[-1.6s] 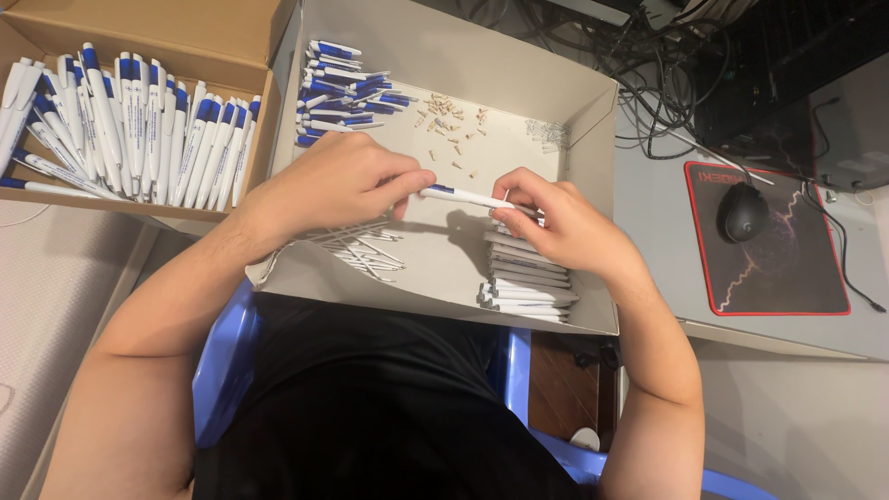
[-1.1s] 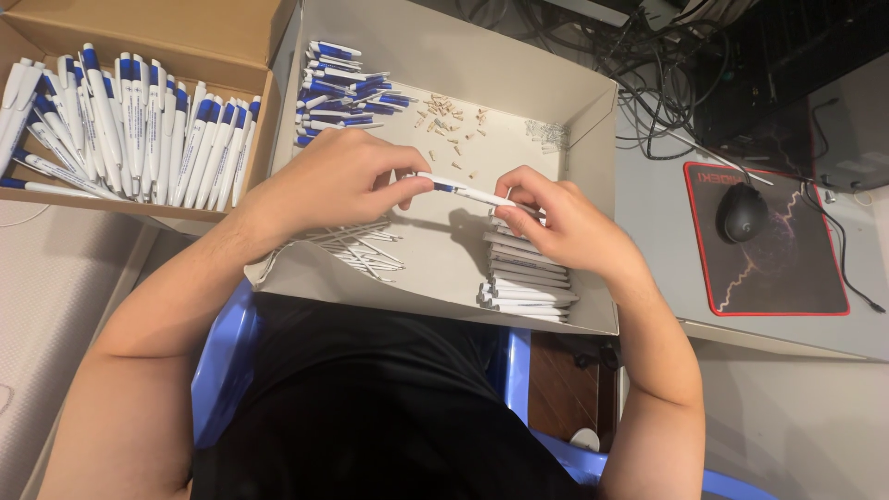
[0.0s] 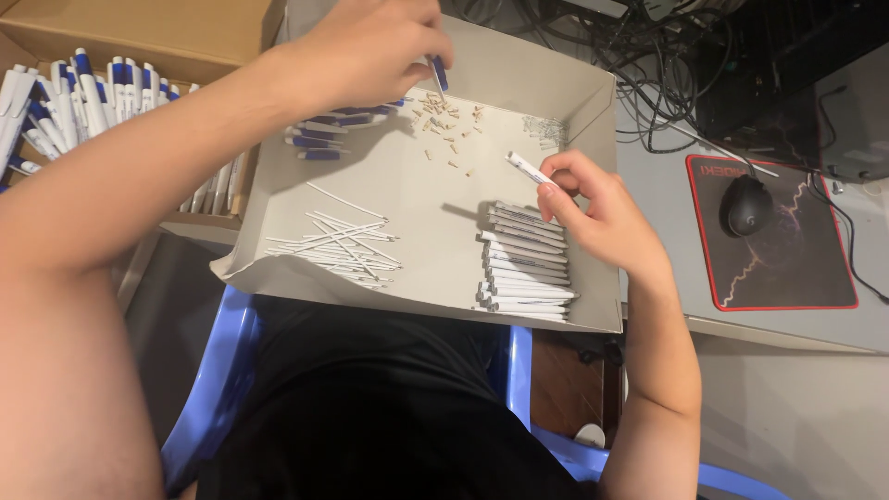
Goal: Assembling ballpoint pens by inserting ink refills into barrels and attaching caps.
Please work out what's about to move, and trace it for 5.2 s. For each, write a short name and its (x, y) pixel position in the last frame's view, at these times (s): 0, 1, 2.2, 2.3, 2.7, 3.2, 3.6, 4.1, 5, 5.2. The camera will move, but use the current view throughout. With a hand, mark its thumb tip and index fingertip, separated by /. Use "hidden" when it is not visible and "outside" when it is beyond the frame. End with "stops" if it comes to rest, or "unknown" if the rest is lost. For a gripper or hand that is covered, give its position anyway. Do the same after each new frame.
white pen barrel: (536, 174) (528, 181) (516, 193) (516, 195) (516, 200) (521, 197) (523, 194) (531, 187) hidden hidden
thin white ink refill: hidden hidden hidden hidden (473, 194) (465, 187) (448, 182) (429, 172) stops
left hand: (425, 72)/(441, 68) (289, 42)/(290, 64) (460, 197)/(457, 186) (462, 196)/(461, 191) (463, 190)/(458, 194) (414, 179)/(417, 190) (383, 173)/(391, 183) (361, 165)/(366, 171) stops
right hand: (546, 190)/(543, 188) (537, 194)/(534, 192) (528, 205)/(521, 198) (527, 206)/(517, 198) (525, 209)/(515, 201) (533, 206)/(522, 198) (534, 205)/(525, 197) (540, 194)/(536, 197) (541, 285)/(546, 284) (544, 294)/(552, 292)

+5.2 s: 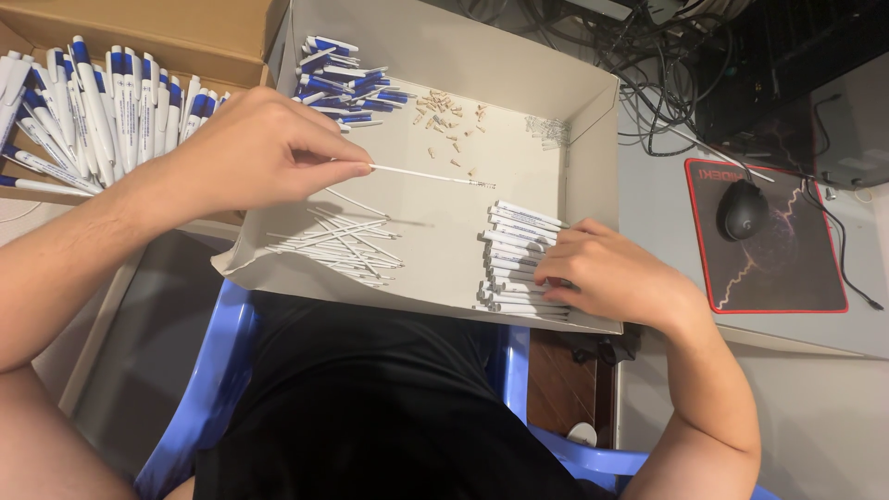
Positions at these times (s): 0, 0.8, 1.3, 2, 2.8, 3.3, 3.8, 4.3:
thin white ink refill: (428, 175) (433, 187) (418, 185) (347, 199) stops
white ballpoint pen with blue cap: hidden hidden hidden hidden (227, 153) (227, 153) (225, 143) (296, 58)
left hand: (363, 170)/(367, 173) (370, 176)/(378, 182) (361, 178)/(368, 183) (296, 200)/(283, 194) (183, 95)/(174, 86) (235, 120)/(236, 96) (234, 97)/(231, 86) (260, 15)/(262, 15)
right hand: (544, 296)/(552, 293) (529, 255)/(529, 242) (506, 206)/(510, 207) (588, 112)/(594, 128) (528, 198)/(528, 209) (530, 200)/(527, 208) (528, 199)/(527, 207) (553, 183)/(542, 197)

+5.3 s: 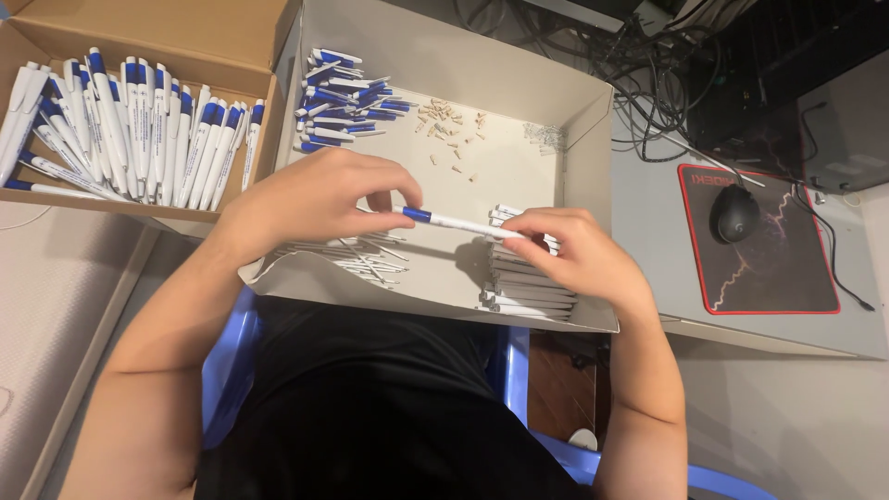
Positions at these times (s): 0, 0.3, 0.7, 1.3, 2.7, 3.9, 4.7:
right hand: (508, 243)/(492, 240) (515, 229)/(499, 244) (505, 237)/(485, 230) (514, 234)/(510, 257) (518, 233)/(513, 249) (517, 235)/(509, 246) (515, 241)/(506, 238)

